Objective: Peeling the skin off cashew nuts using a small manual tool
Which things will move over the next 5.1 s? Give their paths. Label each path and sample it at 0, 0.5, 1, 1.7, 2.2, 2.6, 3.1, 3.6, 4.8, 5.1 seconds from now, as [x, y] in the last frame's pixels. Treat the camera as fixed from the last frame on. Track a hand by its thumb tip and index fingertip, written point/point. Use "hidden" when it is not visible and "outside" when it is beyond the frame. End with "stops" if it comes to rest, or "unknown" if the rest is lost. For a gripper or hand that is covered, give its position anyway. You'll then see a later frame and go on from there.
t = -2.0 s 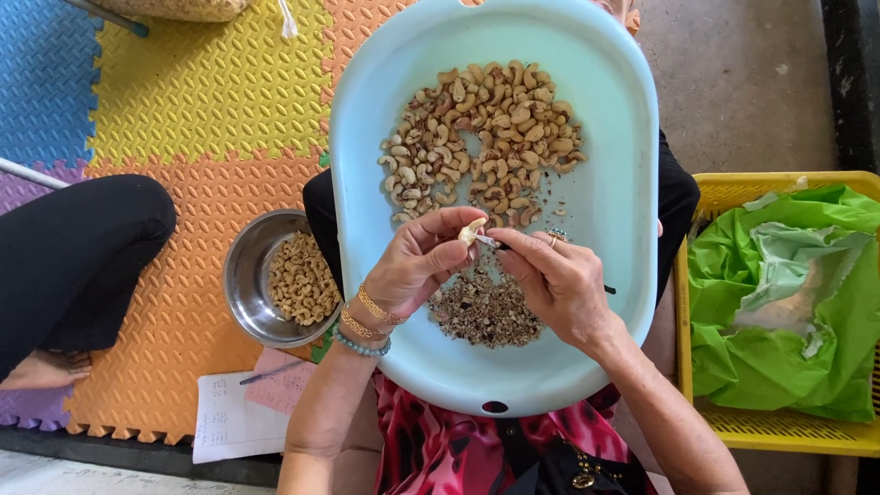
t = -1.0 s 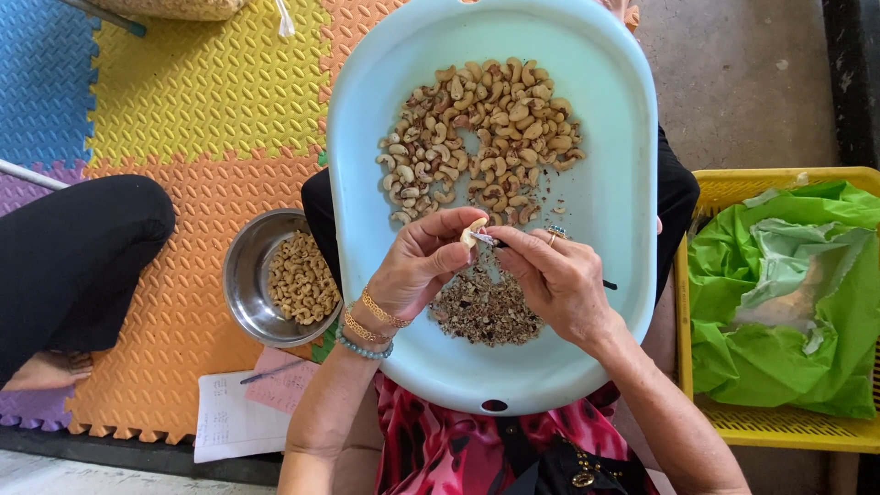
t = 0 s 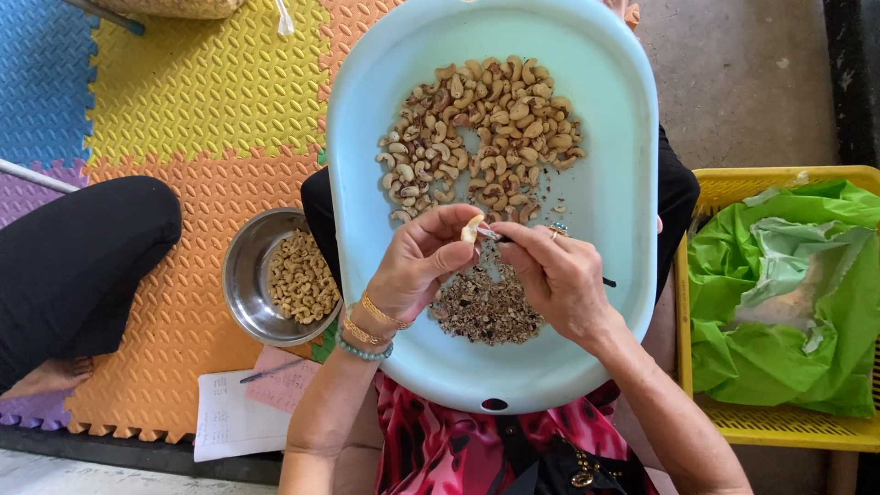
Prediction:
small black-handled peeling knife: [498, 238] [523, 226] [521, 224] [531, 220] [533, 214] [533, 220] [541, 219] [549, 216] [508, 236] [507, 237]
cashew nut: [470, 228] [314, 233] hidden hidden hidden hidden hidden hidden hidden hidden
cashew nut: hidden hidden hidden hidden [462, 146] [509, 212] [520, 219] [515, 224] [490, 220] [489, 220]
left hand: [466, 244]/[473, 214] [330, 249]/[310, 218] [294, 272]/[271, 261] [418, 123]/[427, 115] [460, 158]/[456, 155] [495, 224]/[495, 208] [504, 230]/[503, 211] [508, 242]/[504, 201] [490, 246]/[486, 201] [488, 245]/[484, 202]
right hand: [509, 244]/[493, 228] [532, 231]/[513, 216] [531, 231]/[513, 218] [540, 226]/[522, 209] [539, 220]/[525, 205] [530, 224]/[519, 195] [527, 226]/[520, 212] [529, 227]/[529, 212] [521, 244]/[505, 229] [516, 242]/[502, 229]

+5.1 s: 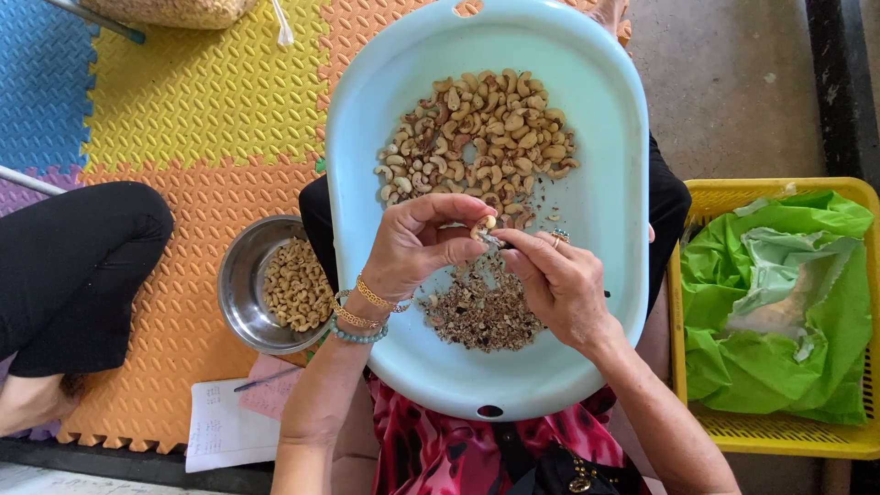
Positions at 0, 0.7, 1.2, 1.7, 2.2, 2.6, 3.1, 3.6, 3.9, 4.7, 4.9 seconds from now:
left hand: [482, 251]/[478, 209] [482, 254]/[471, 209] [478, 246]/[464, 204] [477, 243]/[463, 201] [478, 243]/[462, 200] [477, 245]/[461, 203] stops
right hand: [509, 248]/[496, 235] [508, 247]/[497, 233] [517, 247]/[508, 228] [520, 242]/[511, 228] [516, 240]/[512, 225] [513, 240]/[507, 228] [512, 242]/[498, 236] stops

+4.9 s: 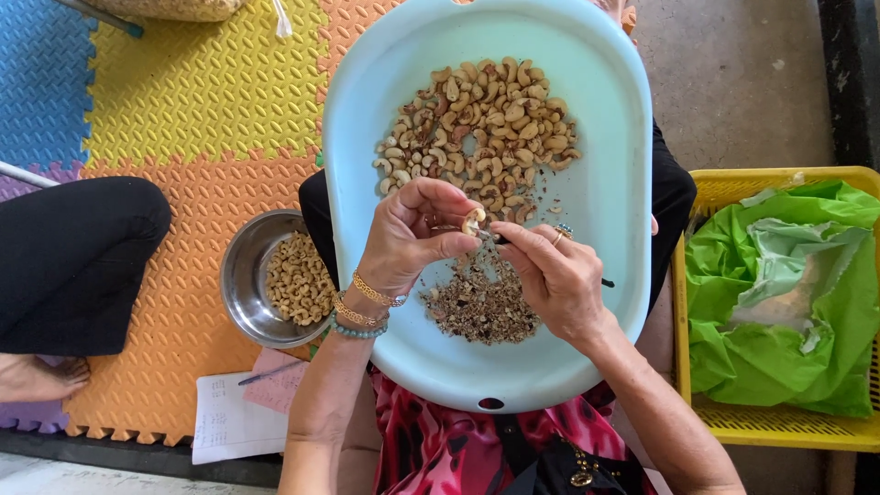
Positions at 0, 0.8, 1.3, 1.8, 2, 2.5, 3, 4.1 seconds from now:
small black-handled peeling knife: [496, 238] [493, 229] [493, 234] [495, 234] [498, 230] [500, 229] [495, 230] [507, 216]
left hand: [476, 244]/[459, 200] [479, 244]/[460, 207] [475, 240]/[457, 207] [475, 241]/[458, 210] [477, 239]/[459, 210] [481, 239]/[465, 197] [480, 240]/[463, 210] [478, 226]/[478, 206]
right hand: [505, 244]/[496, 227] [505, 234]/[499, 219] [506, 238]/[495, 222] [505, 237]/[499, 224] [505, 233]/[499, 219] [510, 232]/[499, 219] [502, 233]/[498, 220] [512, 221]/[499, 205]

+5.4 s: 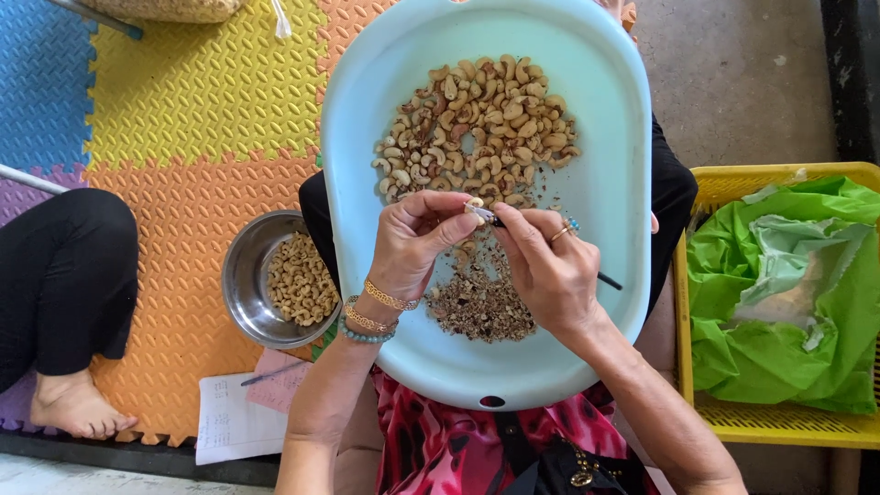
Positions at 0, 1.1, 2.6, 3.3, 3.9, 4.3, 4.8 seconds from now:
left hand: [473, 220]/[464, 201] [472, 215]/[466, 198] [472, 229]/[476, 196] [461, 218]/[475, 195] [470, 229]/[469, 186] [468, 238]/[464, 200] [468, 237]/[468, 199]
right hand: [505, 224]/[498, 204] [508, 222]/[500, 210] [500, 232]/[491, 219] [507, 228]/[498, 214] [505, 228]/[496, 217] [505, 232]/[495, 221] [502, 236]/[493, 226]

